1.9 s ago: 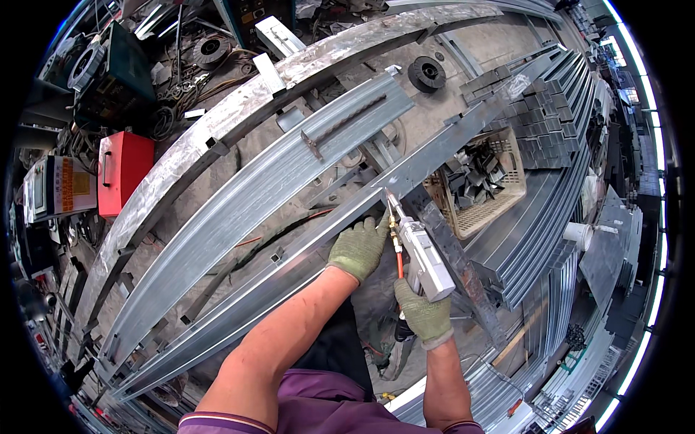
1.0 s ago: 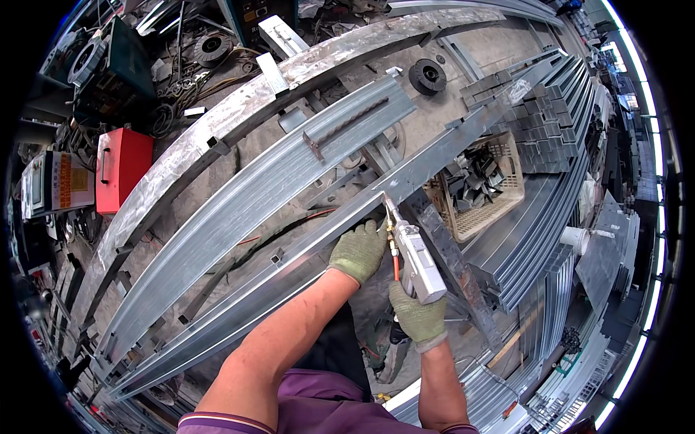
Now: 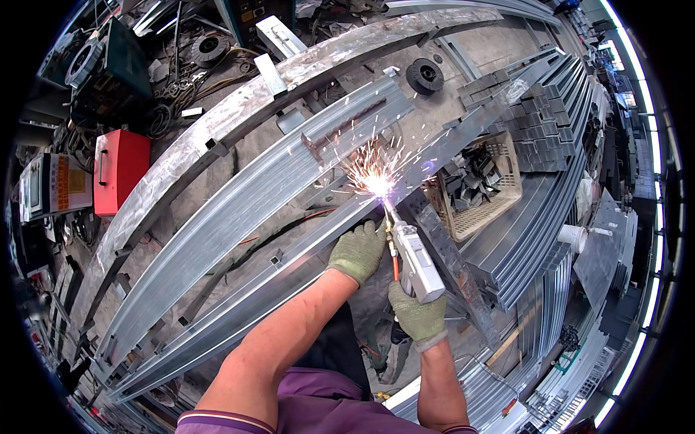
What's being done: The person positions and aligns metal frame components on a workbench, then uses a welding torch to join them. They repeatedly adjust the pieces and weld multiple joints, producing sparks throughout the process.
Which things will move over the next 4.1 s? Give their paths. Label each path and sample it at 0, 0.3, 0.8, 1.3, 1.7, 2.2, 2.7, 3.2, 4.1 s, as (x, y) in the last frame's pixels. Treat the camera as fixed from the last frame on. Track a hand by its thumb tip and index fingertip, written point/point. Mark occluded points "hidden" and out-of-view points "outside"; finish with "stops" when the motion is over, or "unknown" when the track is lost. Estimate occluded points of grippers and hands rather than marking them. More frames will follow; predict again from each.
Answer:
silver handheld welding gun: (416, 258) (416, 261) (415, 262) (417, 265) (418, 266) (473, 283) (545, 268) (522, 239) (461, 218)
left hand: (373, 246)/(380, 222) (372, 246)/(379, 223) (374, 245)/(379, 225) (373, 245)/(377, 227) (372, 246)/(375, 229) (368, 250)/(383, 210) (360, 241)/(371, 209) (324, 270)/(313, 256) (333, 265)/(318, 259)
right hand: (394, 284)/(399, 283) (394, 286)/(398, 285) (394, 289)/(400, 288) (396, 292)/(402, 287) (397, 294)/(403, 288) (443, 308)/(452, 297) (516, 279)/(528, 266) (524, 263)/(521, 246) (474, 239)/(466, 225)

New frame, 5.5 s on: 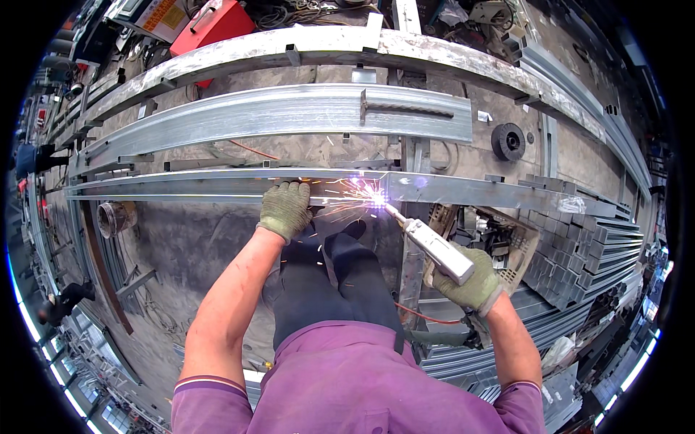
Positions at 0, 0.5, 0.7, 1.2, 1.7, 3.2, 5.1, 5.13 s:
silver handheld welding gun: (435, 248) (437, 251) (438, 252) (440, 254) (439, 258) (428, 254) (373, 226) (371, 225)
left hand: (309, 208)/(302, 193) (308, 210)/(302, 193) (307, 209)/(301, 193) (308, 210)/(302, 192) (312, 208)/(302, 193) (310, 211)/(306, 194) (263, 202)/(262, 192) (245, 204)/(242, 194)
right hand: (436, 276)/(441, 261) (435, 278)/(442, 262) (437, 278)/(442, 262) (438, 281)/(443, 261) (439, 284)/(443, 265) (432, 280)/(437, 263) (364, 253)/(369, 251) (363, 253)/(367, 250)

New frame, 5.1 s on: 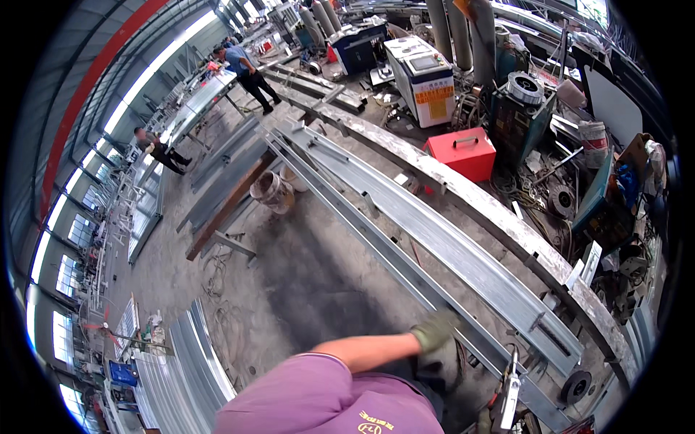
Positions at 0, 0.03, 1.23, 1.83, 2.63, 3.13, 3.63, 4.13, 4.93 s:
silver handheld welding gun: (509, 395) (508, 394) (377, 228) (352, 160) (375, 166) (354, 151) (346, 143) stops
small square metal bracket: hidden hidden (305, 126) (305, 126) (305, 126) (306, 125) (308, 128) (277, 134) (270, 131)
left hand: (447, 332)/(451, 325) (438, 324)/(441, 316) (282, 328)/(281, 333) (274, 311)/(275, 319) (262, 182)/(261, 182) (304, 138)/(305, 128) (308, 133)/(311, 135) (275, 140)/(280, 143) (271, 137)/(271, 137)
right hand: (480, 406)/(482, 407) (480, 406)/(482, 406) (373, 254)/(380, 245) (346, 177)/(359, 176) (369, 178)/(382, 180) (344, 175)/(355, 175) (319, 171)/(327, 170) (280, 138)/(285, 141) (290, 156)/(294, 157)

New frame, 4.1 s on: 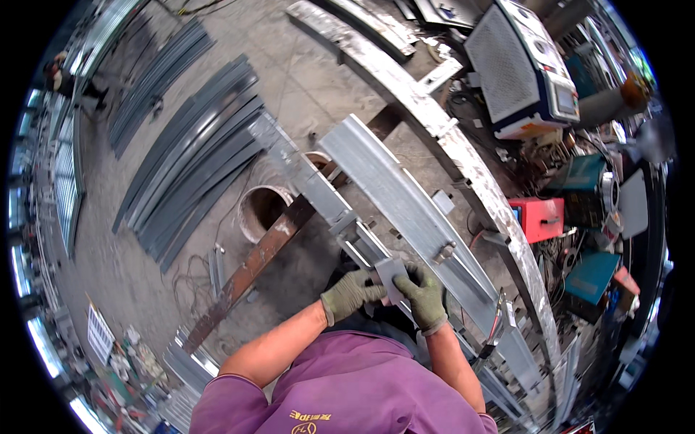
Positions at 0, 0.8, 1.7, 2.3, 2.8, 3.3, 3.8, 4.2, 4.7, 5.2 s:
small square metal bracket: (392, 278) (339, 224) (352, 224) (351, 223) (353, 222) (352, 221) (351, 225) (352, 223) stops
hammer with smooth metal handle: (465, 272) (465, 272) (465, 272) (465, 272) (465, 272) (465, 272) (462, 267) (445, 242) (379, 228) (381, 238)
left hand: (387, 292)/(390, 286) (338, 233)/(328, 219) (353, 235)/(346, 227) (353, 233)/(341, 221) (354, 238)/(345, 219) (349, 234)/(343, 217) (353, 234)/(344, 226) (352, 233)/(344, 224) (359, 236)/(347, 220) (362, 234)/(347, 216)
right hand: (396, 278)/(394, 267) (394, 287)/(396, 282) (392, 283)/(391, 276) (392, 275)/(398, 254) (396, 275)/(394, 261) (392, 274)/(393, 260) (460, 269)/(465, 264) (445, 250)/(455, 242) (385, 237)/(392, 222) (386, 245)/(391, 226)

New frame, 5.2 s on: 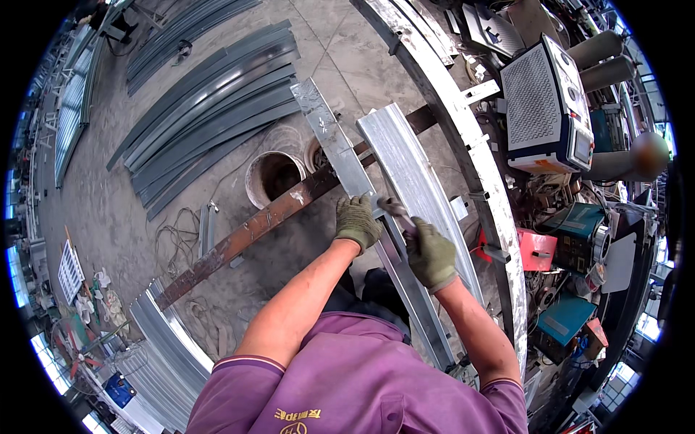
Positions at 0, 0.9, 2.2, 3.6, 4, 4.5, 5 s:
hammer with smooth metal handle: (408, 225) (415, 230) (402, 230) (386, 237) (417, 239) (384, 235) (445, 233)
left hand: (377, 220)/(366, 199) (378, 234)/(360, 196) (382, 233)/(363, 204) (379, 235)/(365, 208) (379, 232)/(362, 206) (380, 239)/(364, 210) (379, 232)/(361, 207)
right hand: (407, 234)/(415, 217) (412, 242)/(421, 229) (403, 239)/(409, 228) (387, 247)/(394, 235) (415, 250)/(423, 238) (385, 247)/(394, 233) (445, 243)/(450, 230)

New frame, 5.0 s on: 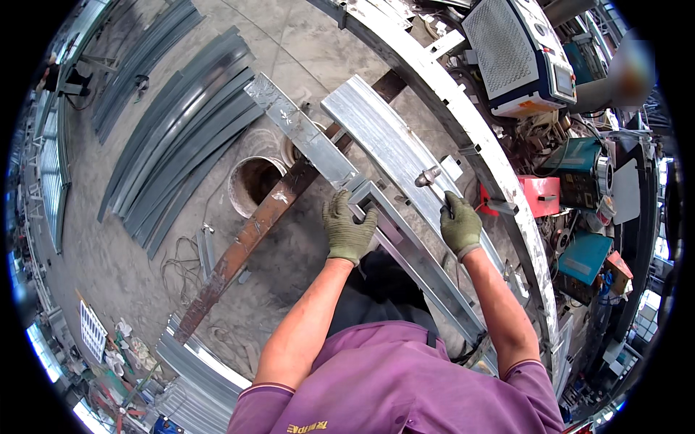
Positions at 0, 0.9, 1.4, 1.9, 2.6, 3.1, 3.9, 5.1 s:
silver handheld welding gun: (517, 285) (525, 289) (518, 291) (525, 305) (412, 259) (393, 243) (388, 240) (387, 243)
small square metal bracket: (361, 194) (340, 191) (336, 188) (342, 190) (364, 192) stops
left hand: (372, 213)/(346, 191) (350, 207)/(330, 188) (342, 204)/(326, 186) (355, 205)/(333, 187) (373, 210)/(350, 192) stops
right hand: (445, 208)/(447, 194) (517, 299)/(524, 294) (497, 293)/(496, 297) (500, 310)/(495, 313) (402, 273)/(409, 265) (390, 262)/(395, 260) stops

